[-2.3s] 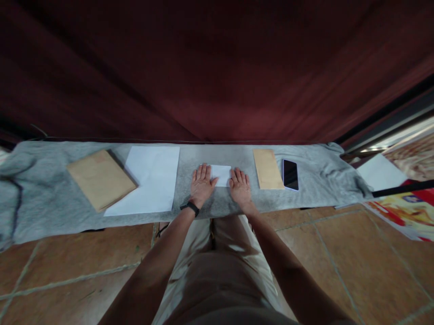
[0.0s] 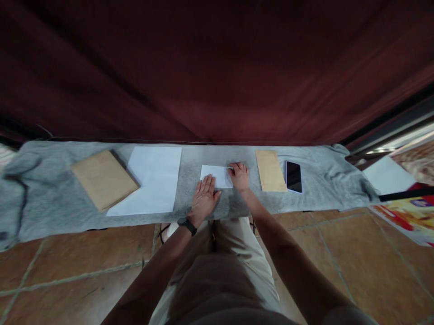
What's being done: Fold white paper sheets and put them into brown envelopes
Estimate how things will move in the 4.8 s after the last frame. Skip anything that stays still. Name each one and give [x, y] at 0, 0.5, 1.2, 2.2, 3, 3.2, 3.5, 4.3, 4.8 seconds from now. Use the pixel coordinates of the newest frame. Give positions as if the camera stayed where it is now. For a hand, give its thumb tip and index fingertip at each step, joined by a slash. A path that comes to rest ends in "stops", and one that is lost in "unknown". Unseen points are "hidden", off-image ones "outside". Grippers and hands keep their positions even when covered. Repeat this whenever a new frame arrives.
left hand: [218, 192]/[214, 179] [232, 198]/[230, 185] [228, 198]/[227, 185] [217, 187]/[215, 175] [208, 192]/[203, 179] [208, 192]/[202, 179] [212, 194]/[210, 180] [217, 197]/[214, 183] [218, 197]/[214, 183]
right hand: [230, 170]/[229, 166] [230, 170]/[229, 166] [228, 182]/[223, 176] [225, 191]/[223, 181] [229, 199]/[230, 186] [229, 195]/[229, 183] [219, 188]/[217, 179] [214, 181]/[213, 173] [223, 181]/[224, 171]

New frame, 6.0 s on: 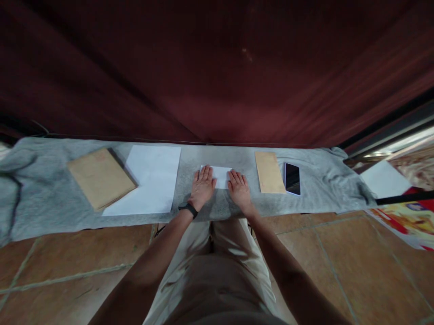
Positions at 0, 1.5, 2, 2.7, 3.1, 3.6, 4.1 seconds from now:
folded white paper: [217, 177] [220, 181] [219, 187] stops
left hand: [214, 180]/[212, 169] [212, 188]/[218, 187] [210, 200]/[219, 191] [218, 191]/[221, 181] [216, 191]/[216, 177] [212, 190]/[209, 177] [206, 191]/[201, 179]
right hand: [229, 183]/[229, 173] [235, 191]/[229, 190] [237, 198]/[228, 195] [222, 192]/[220, 181] [222, 191]/[223, 180] [227, 192]/[231, 180] [235, 192]/[236, 181]

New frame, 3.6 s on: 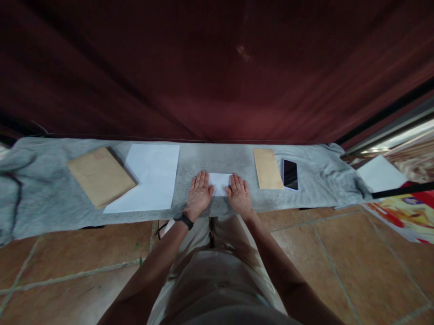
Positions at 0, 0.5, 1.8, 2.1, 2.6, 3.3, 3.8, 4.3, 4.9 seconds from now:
left hand: [212, 187]/[208, 174] [205, 188]/[200, 176] [217, 197]/[211, 183] [215, 198]/[207, 183] [214, 198]/[206, 184] [224, 190]/[219, 176] [217, 190]/[211, 177] [213, 191]/[207, 178] [211, 190]/[207, 177]
right hand: [226, 189]/[230, 177] [234, 189]/[235, 178] [228, 192]/[231, 179] [229, 191]/[232, 179] [225, 182]/[225, 172] [220, 191]/[217, 178] [226, 188]/[228, 177] [233, 185]/[233, 175] [233, 179]/[230, 179]

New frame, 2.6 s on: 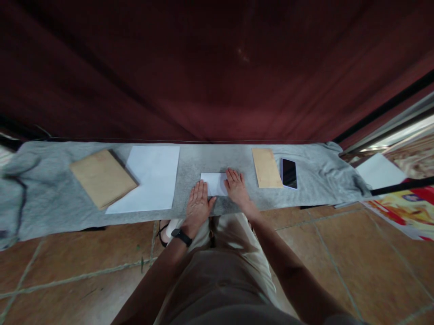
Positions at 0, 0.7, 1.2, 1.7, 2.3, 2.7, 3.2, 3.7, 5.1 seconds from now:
folded white paper: [216, 184] [216, 183] [217, 183] [218, 183] [220, 184] [224, 173] [220, 176] [226, 178] [228, 180]
left hand: [214, 198]/[206, 184] [224, 190]/[218, 176] [216, 190]/[211, 177] [212, 190]/[207, 178] [211, 190]/[207, 178] [209, 187]/[204, 175] [212, 190]/[204, 176] [214, 189]/[208, 175] [210, 193]/[210, 186]
right hand: [225, 182]/[224, 172] [220, 190]/[217, 178] [225, 188]/[227, 176] [232, 184]/[232, 175] [233, 178]/[229, 179] [233, 183]/[237, 184] [230, 186]/[233, 185] [233, 187]/[235, 189] [226, 190]/[231, 193]

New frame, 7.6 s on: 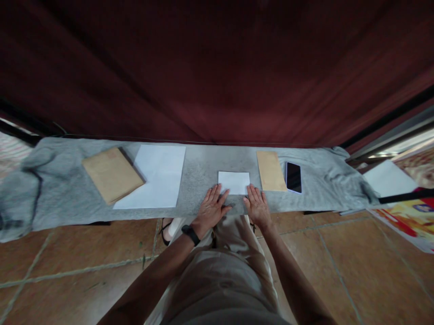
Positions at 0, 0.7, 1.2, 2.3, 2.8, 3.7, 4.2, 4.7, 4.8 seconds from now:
brown envelope: [113, 175] [113, 175] [113, 175] hidden hidden [144, 174] [166, 178] stops
left hand: [229, 207]/[228, 191] [225, 209]/[222, 192] [209, 209]/[206, 192] unknown
right hand: [245, 200]/[247, 187] [238, 201]/[238, 189] [239, 201]/[238, 189] [239, 200]/[238, 188] [239, 200]/[238, 189] [239, 200]/[238, 188] [239, 199]/[238, 189] [240, 195]/[238, 185] [237, 194]/[234, 183]

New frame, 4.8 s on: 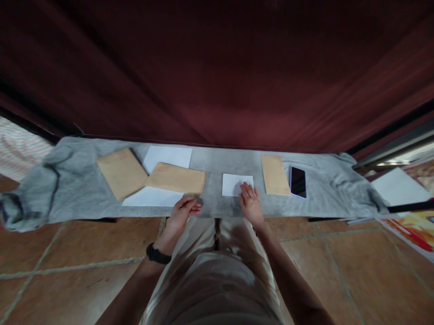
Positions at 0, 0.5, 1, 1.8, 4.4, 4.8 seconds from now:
brown envelope: [176, 179] [176, 179] [177, 181] [194, 189] [209, 197] [210, 197]
left hand: [199, 200]/[196, 202] [198, 199]/[197, 173] [191, 198]/[191, 172] [205, 202]/[218, 179] [215, 211]/[228, 186] [216, 211]/[230, 186]
right hand: [241, 196]/[239, 186] [233, 195]/[230, 186] [207, 184]/[207, 186] [225, 192]/[225, 194] [239, 192]/[239, 187] [239, 192]/[240, 188]

